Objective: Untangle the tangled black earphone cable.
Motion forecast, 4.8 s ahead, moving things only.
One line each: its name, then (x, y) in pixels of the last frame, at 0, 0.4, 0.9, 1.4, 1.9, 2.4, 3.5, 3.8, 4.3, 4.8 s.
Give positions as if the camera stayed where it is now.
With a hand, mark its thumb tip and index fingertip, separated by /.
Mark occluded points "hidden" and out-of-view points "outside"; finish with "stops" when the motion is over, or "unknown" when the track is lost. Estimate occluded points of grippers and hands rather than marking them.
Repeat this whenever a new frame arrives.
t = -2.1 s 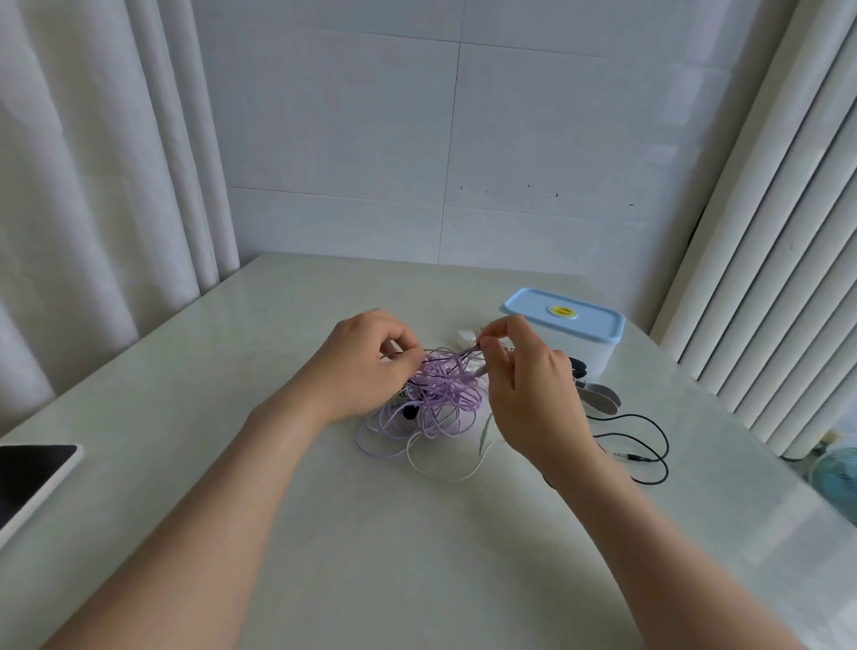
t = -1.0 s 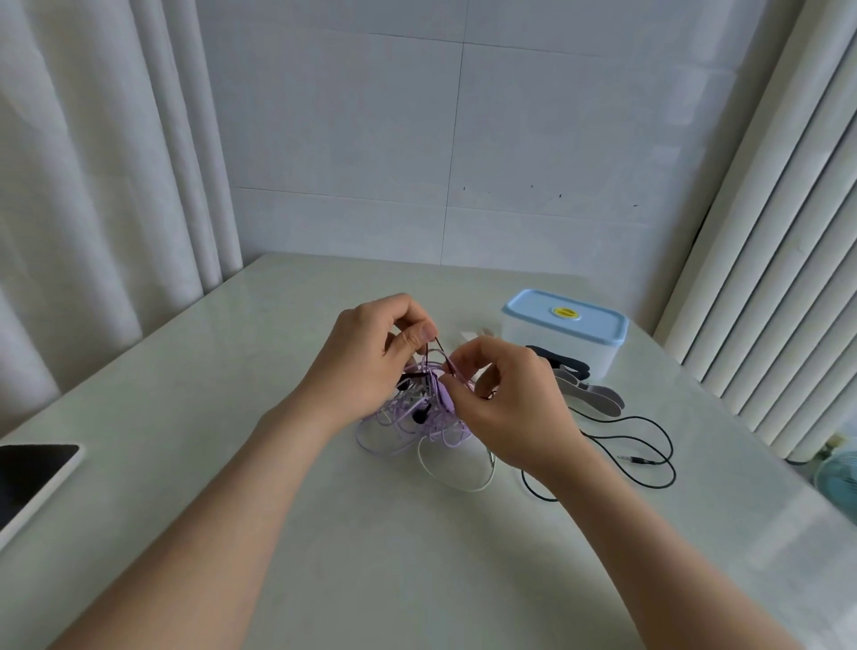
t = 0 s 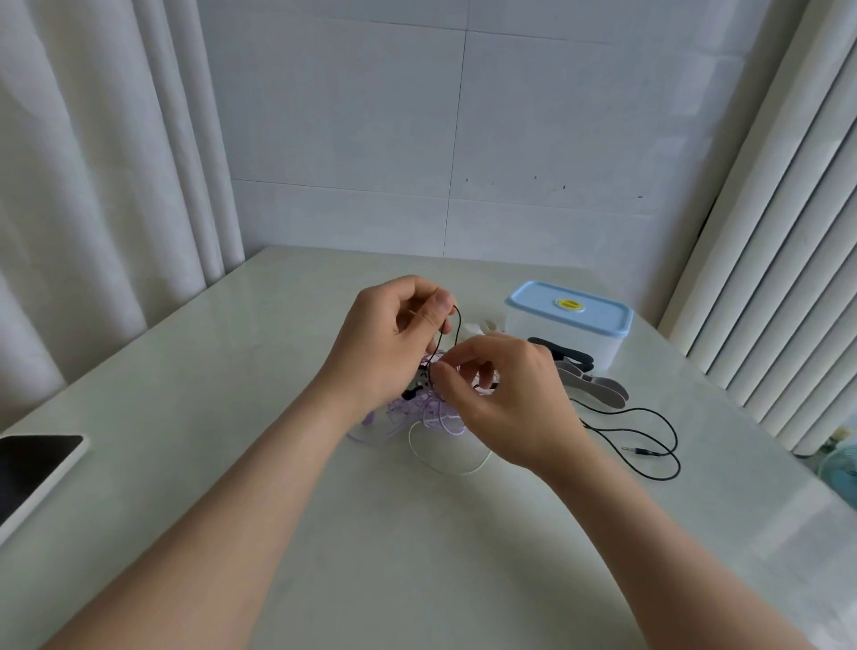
black earphone cable: (442, 342) (439, 347) (451, 353) (460, 352) (462, 346) (450, 355) (456, 352) (450, 364) (436, 393) (433, 402)
tangle of purple and pale green earphone cables: (426, 405) (426, 398) (434, 397) (443, 396) (442, 386) (442, 400) (435, 395) (433, 391) (429, 390) (420, 390)
left hand: (442, 296)/(449, 315) (409, 290)/(420, 307) (436, 357)/(446, 341) (425, 358)/(439, 356) (433, 327)/(447, 329) (455, 367)/(449, 346) (437, 350)/(438, 342) (419, 345)/(440, 346) (438, 344)/(436, 344) (412, 325)/(386, 362)
right hand: (441, 367)/(439, 376) (457, 368)/(443, 378) (480, 351)/(468, 370) (497, 340)/(475, 365) (482, 338)/(473, 344) (467, 351)/(465, 361) (475, 349)/(463, 354) (492, 347)/(468, 345) (474, 379)/(444, 380) (480, 362)/(458, 370)

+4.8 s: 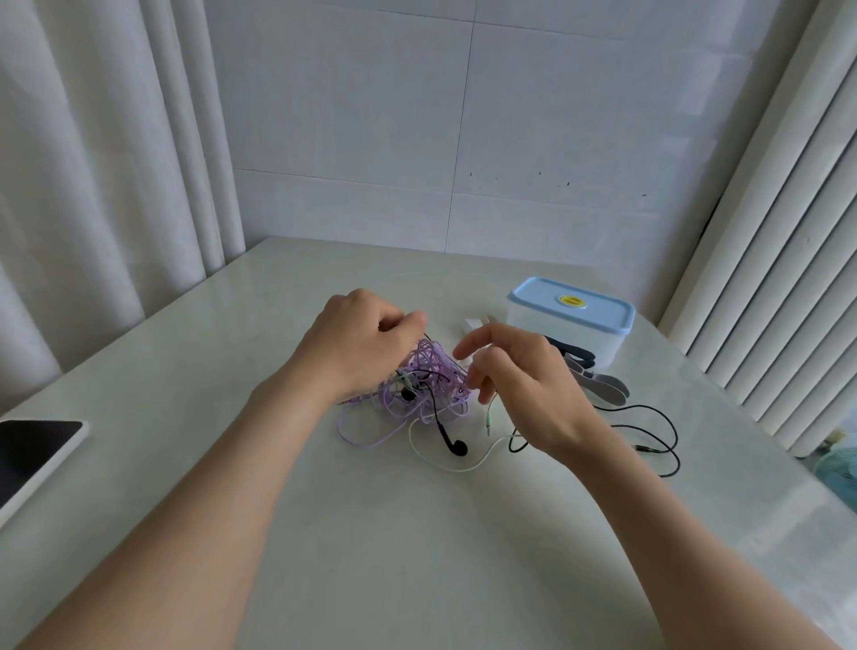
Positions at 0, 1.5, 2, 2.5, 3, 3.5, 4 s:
black earphone cable: (435, 395) (439, 368) (436, 344) (437, 334) (441, 345) (453, 341) (465, 328)
tangle of purple and pale green earphone cables: (422, 383) (423, 378) (416, 371) (417, 369) (417, 371) (431, 370) (455, 366)
left hand: (415, 317)/(389, 354) (434, 351)/(428, 346) (421, 303)/(420, 307) (414, 269)/(421, 272) (424, 266)/(437, 273) (382, 263)/(404, 287) (376, 260)/(397, 266)
right hand: (483, 356)/(461, 364) (438, 384)/(445, 392) (451, 364)/(468, 370) (462, 371)/(453, 356) (473, 365)/(458, 367) (489, 346)/(488, 356) (525, 335)/(549, 362)

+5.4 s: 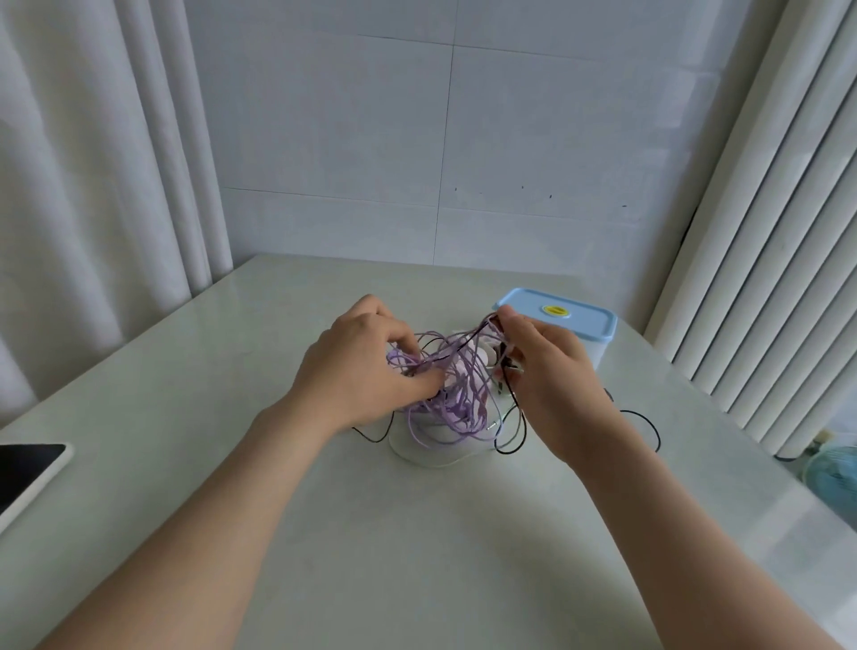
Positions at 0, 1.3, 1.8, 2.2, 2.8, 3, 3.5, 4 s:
black earphone cable: (503, 375) (474, 389) (482, 387) (481, 378) (489, 387) (488, 386) (486, 394) (480, 396)
tangle of purple and pale green earphone cables: (453, 383) (414, 387) (415, 384) (412, 381) (433, 385) (429, 385) (428, 390) (420, 391)
left hand: (451, 377)/(418, 363) (396, 332)/(380, 346) (380, 333)/(360, 348) (353, 336)/(340, 324) (443, 353)/(431, 345) (442, 340)/(419, 346) (407, 320)/(405, 332) (396, 361)/(398, 351)
right hand: (500, 310)/(476, 341) (461, 385)/(446, 366) (471, 334)/(465, 350) (538, 319)/(510, 324) (521, 328)/(506, 334) (532, 317)/(516, 322) (512, 314)/(504, 327) (510, 321)/(512, 322)

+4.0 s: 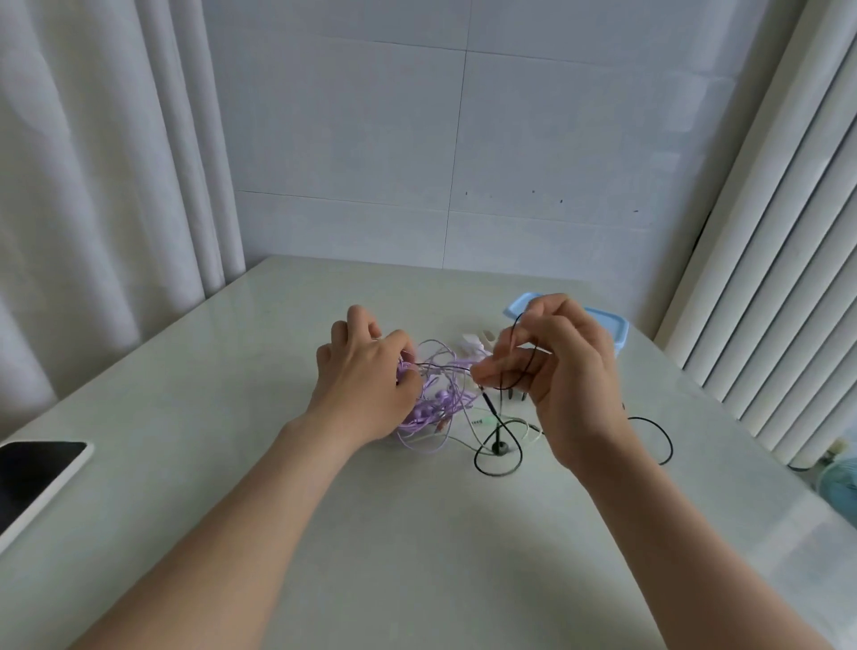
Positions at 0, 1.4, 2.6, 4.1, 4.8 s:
black earphone cable: (493, 402) (506, 438) (514, 422) (500, 457) (491, 459)
tangle of purple and pale green earphone cables: (431, 395) (426, 393) (416, 359) (434, 383) (436, 387)
left hand: (408, 365)/(409, 355) (405, 363)/(400, 345) (378, 355)/(372, 314) (444, 378)/(450, 368) (433, 353)/(416, 374)
right hand: (523, 328)/(525, 329) (499, 377)/(471, 381) (559, 317)/(550, 315) (468, 356)/(469, 373) (492, 340)/(497, 353)

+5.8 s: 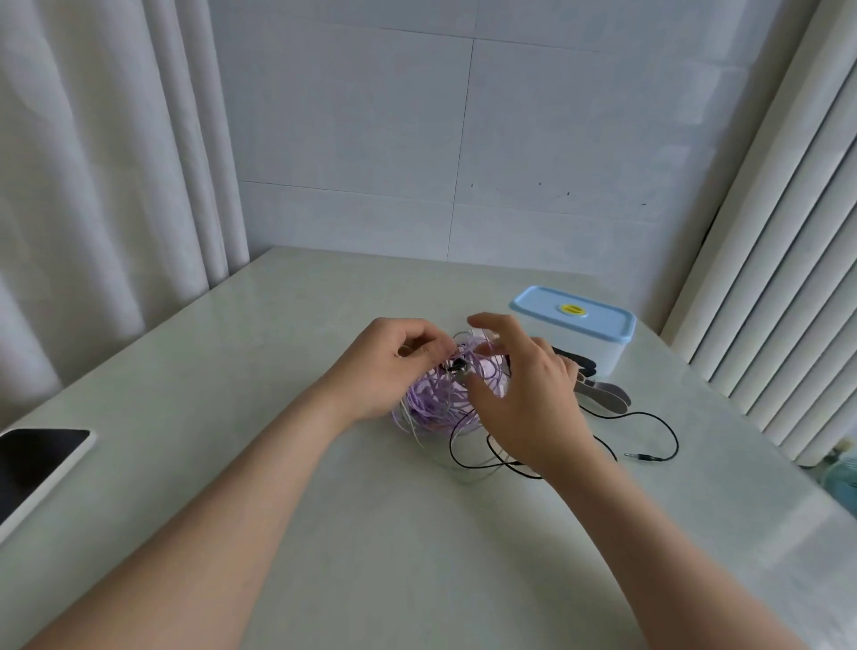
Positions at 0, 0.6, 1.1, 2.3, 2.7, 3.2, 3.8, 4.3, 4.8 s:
black earphone cable: (495, 453) (499, 455) (502, 454) (494, 434) (495, 434) (498, 432) (540, 424) stops
tangle of purple and pale green earphone cables: (445, 386) (445, 388) (446, 390) (410, 370) (411, 364) (414, 362) (434, 363) (443, 369) (457, 384)
left hand: (450, 343)/(455, 351) (456, 334)/(453, 343) (429, 386)/(459, 349) (403, 320)/(408, 326) (397, 303)/(405, 310) (384, 300)/(387, 314) (386, 294)/(379, 350) (392, 331)/(391, 338) (443, 342)/(434, 352)
right hand: (469, 376)/(468, 324) (469, 367)/(480, 338) (486, 359)/(479, 335) (478, 357)/(486, 374) (470, 376)/(470, 388) (497, 361)/(494, 375) (581, 349)/(547, 334) (591, 338)/(567, 321) (585, 319)/(562, 320)

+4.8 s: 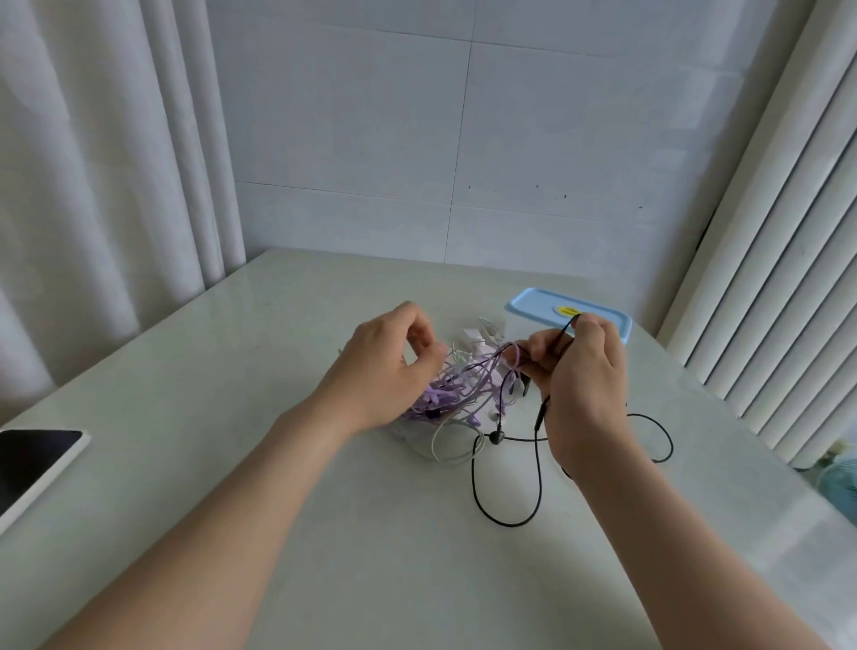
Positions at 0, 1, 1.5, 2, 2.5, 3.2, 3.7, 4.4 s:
tangle of purple and pale green earphone cables: (453, 386) (469, 387) (467, 382) (454, 377) (447, 375) (444, 381) (439, 380) (418, 364)
left hand: (439, 343)/(430, 354) (432, 394)/(447, 375) (443, 390)/(442, 376) (427, 353)/(438, 338) (420, 357)/(427, 329) (404, 360)/(414, 344) (411, 328)/(426, 330) (373, 310)/(358, 339)
right hand: (580, 321)/(558, 323) (574, 344)/(564, 334) (576, 356)/(568, 339) (573, 356)/(563, 342) (564, 355)/(553, 346) (556, 361)/(545, 349) (565, 347)/(552, 342) (617, 328)/(594, 327)

